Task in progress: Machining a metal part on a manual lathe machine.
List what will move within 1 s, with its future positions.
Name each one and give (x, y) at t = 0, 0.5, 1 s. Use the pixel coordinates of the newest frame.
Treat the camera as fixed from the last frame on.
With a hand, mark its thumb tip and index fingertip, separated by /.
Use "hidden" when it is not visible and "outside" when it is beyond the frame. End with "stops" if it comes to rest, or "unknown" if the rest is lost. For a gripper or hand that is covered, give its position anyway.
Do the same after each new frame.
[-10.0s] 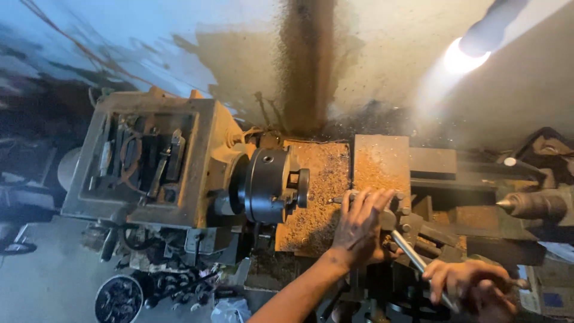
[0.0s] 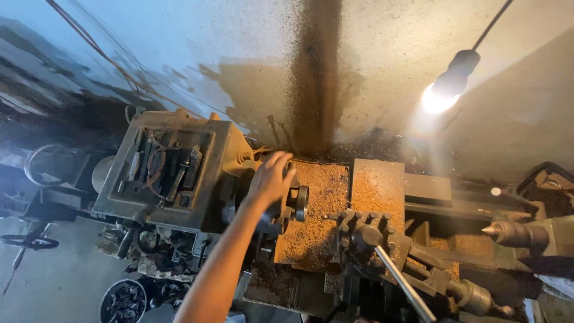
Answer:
left hand: (294, 172)/(290, 157) (300, 156)/(293, 157) (284, 262)/(286, 244)

